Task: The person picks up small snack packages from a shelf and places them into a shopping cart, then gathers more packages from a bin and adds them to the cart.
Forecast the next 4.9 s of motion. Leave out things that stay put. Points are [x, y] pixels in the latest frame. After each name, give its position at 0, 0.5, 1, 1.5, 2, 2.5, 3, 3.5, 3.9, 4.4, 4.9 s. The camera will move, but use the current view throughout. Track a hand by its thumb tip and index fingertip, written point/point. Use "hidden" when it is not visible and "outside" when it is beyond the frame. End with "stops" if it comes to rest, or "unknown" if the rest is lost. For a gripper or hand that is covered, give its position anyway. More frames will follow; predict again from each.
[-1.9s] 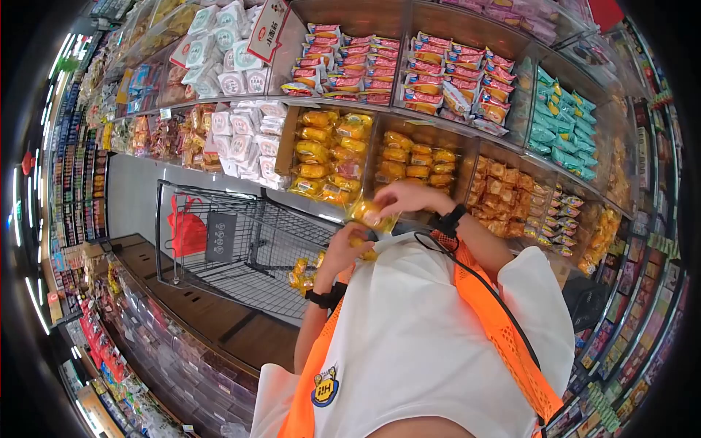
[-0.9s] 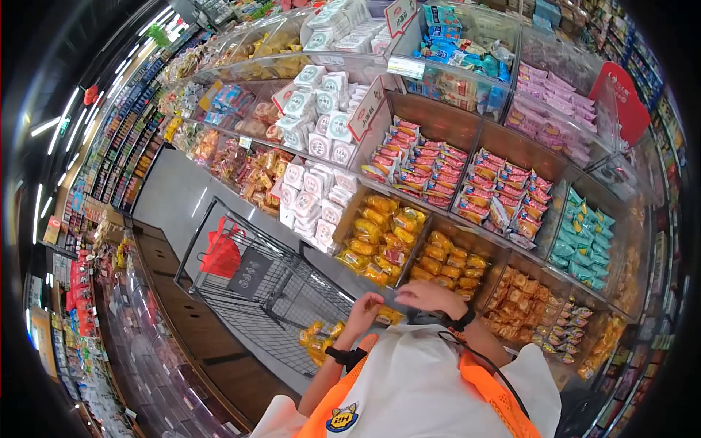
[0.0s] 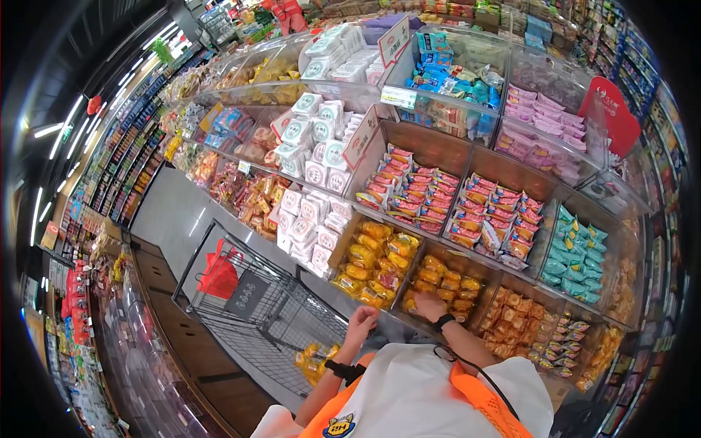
yellow wrapped bun: hidden hidden hidden hidden hidden hidden hidden [312, 347] [299, 339] [324, 293] [431, 286]
yellow wrapped bun: hidden hidden hidden hidden hidden hidden hidden [299, 357] [304, 345] [318, 313] [370, 290]
left hand: [375, 315]/[375, 312] [373, 318]/[374, 315] [378, 317]/[379, 315] [379, 318]/[380, 315] [381, 319]/[382, 316] [371, 314]/[374, 311] [302, 342]/[298, 336] [314, 352]/[308, 349] [300, 344]/[295, 344] [321, 297]/[331, 301] [377, 297]/[376, 285]
right hand: [413, 310]/[419, 300] [411, 309]/[411, 307] [404, 319]/[407, 316] [406, 324]/[406, 321] [408, 323]/[406, 319] [409, 322]/[410, 319] [404, 325]/[408, 317] [395, 322]/[409, 319] [393, 321]/[405, 319] [336, 303]/[340, 288] [432, 283]/[440, 286]

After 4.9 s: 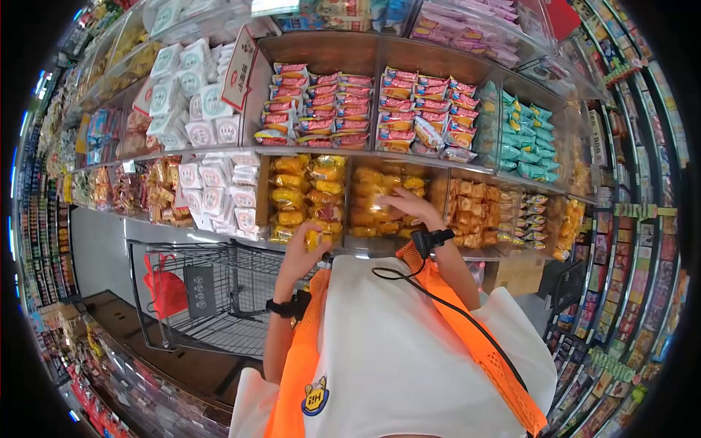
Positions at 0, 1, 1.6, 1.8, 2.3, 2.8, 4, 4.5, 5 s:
yellow wrapped bun: [378, 204] [394, 179] stops
yellow wrapped bun: [317, 238] [314, 249] [392, 213] [398, 205] hidden hidden hidden hidden hidden
yellow wrapped bun: hidden hidden hidden hidden hidden hidden hidden [288, 319] [248, 325]
yellow wrapped bun: hidden hidden hidden hidden hidden hidden [282, 325] [275, 325] [224, 321]
left hand: [328, 245]/[320, 231] [330, 251]/[319, 242] [335, 243]/[318, 226] [305, 259]/[290, 251] [309, 281]/[296, 277] [320, 275]/[317, 268] [307, 320]/[293, 315] [291, 320]/[286, 321] [228, 322]/[222, 315]
right hand: [379, 202]/[387, 200] [394, 190]/[386, 199] [385, 219]/[386, 221] [410, 190]/[402, 202] [387, 185]/[384, 195] [387, 183]/[385, 195] [393, 256]/[405, 257] [365, 272]/[372, 269] [267, 325]/[255, 301]

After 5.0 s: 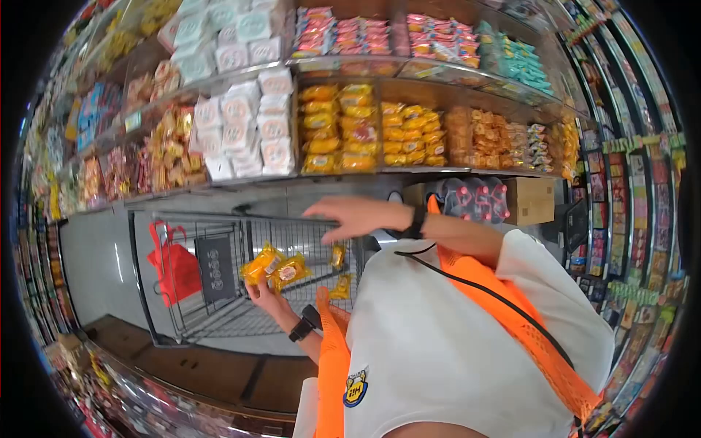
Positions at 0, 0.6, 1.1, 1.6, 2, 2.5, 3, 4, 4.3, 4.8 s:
yellow wrapped bun: [288, 272] [425, 150] [425, 122] [421, 117] [436, 109] [436, 109] [436, 109] hidden hidden hidden
yellow wrapped bun: [261, 265] [412, 127] [418, 117] [418, 130] [455, 113] [426, 129] [444, 114] hidden hidden hidden
yellow wrapped bun: hidden hidden [369, 135] [398, 145] [416, 152] [398, 176] [421, 160] [416, 155] hidden hidden
left hand: [261, 276]/[251, 271] [385, 148]/[373, 137] [390, 142]/[376, 135] [389, 160]/[378, 153] [417, 146]/[412, 145] [398, 174]/[392, 172] [426, 162]/[419, 153] [341, 264]/[327, 260] [346, 280]/[325, 271] [346, 287]/[341, 288]
right hand: [328, 242]/[309, 214] [417, 154]/[404, 147] [426, 130]/[426, 122] [421, 130]/[420, 124] [441, 131]/[426, 120] [422, 141]/[413, 132] [426, 148]/[416, 147] [421, 162]/[420, 154] [426, 161]/[427, 152] [427, 159]/[442, 148]

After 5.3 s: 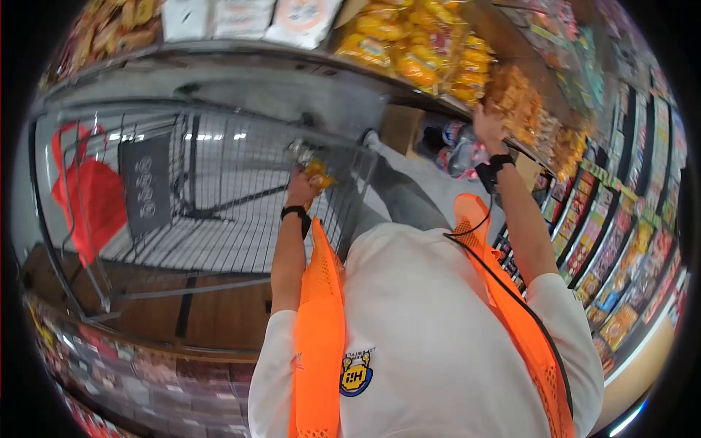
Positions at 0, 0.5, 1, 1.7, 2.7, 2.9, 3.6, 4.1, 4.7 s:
yellow wrapped bun: [311, 175] [299, 174] [470, 56] [543, 58] [537, 80] [536, 78] [528, 83] stops
yellow wrapped bun: [321, 178] [305, 182] [430, 108] [520, 78] [513, 104] [513, 102] [508, 111] [509, 114] [511, 101]
yellow wrapped bun: hidden hidden hidden [505, 65] [495, 57] [496, 60] [506, 59] [477, 55] [513, 60]
left hand: [317, 189]/[313, 173] [307, 191]/[299, 178] [467, 133]/[475, 86] [542, 96]/[545, 73] [534, 123]/[541, 96] [533, 122]/[540, 96] [529, 126]/[532, 101] [530, 131]/[533, 106] [530, 120]/[532, 93]
right hand: [476, 106]/[486, 102] [475, 109]/[480, 111] [542, 151]/[523, 87] [505, 57]/[492, 59] [491, 54]/[494, 59] [493, 53]/[488, 59] [501, 57]/[495, 58] [465, 52]/[464, 58] [504, 59]/[498, 70]

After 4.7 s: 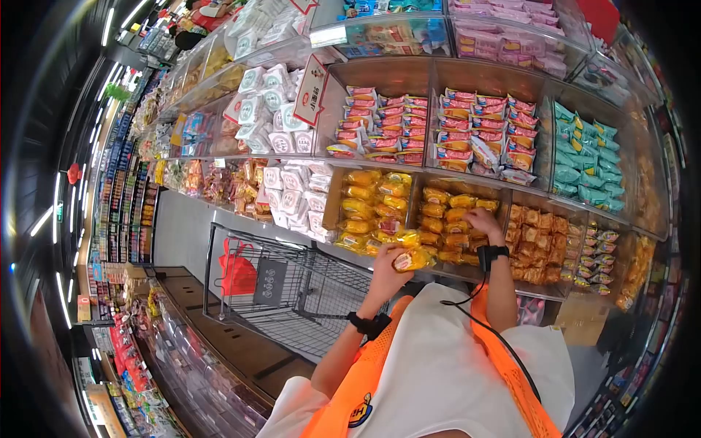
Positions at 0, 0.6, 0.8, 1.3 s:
yellow wrapped bun: [407, 241] [475, 222] [481, 215] [482, 220]
yellow wrapped bun: [413, 260] [408, 256] stops
right hand: [462, 214]/[468, 224] [488, 209]/[479, 216] [492, 212]/[487, 221] [487, 212]/[483, 222]

